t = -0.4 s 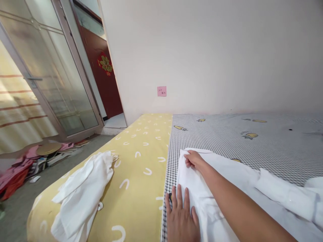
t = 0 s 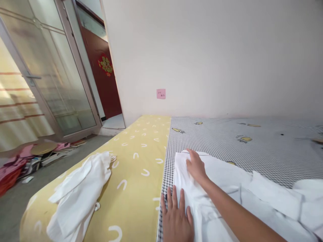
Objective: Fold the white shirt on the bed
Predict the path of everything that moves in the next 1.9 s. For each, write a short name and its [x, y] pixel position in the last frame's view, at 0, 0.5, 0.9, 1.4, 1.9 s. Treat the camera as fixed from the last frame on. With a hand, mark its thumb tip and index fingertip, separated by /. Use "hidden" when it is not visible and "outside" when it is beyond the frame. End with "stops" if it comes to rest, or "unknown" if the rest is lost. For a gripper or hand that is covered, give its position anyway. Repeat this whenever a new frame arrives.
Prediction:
white collared shirt: [227, 216] [234, 223] [243, 230] outside outside
left hand: [191, 205]/[184, 188] [185, 206]/[182, 189] [182, 203]/[180, 188] outside outside
right hand: [188, 160]/[185, 148] [174, 164]/[174, 156] [190, 200]/[185, 185] outside unknown

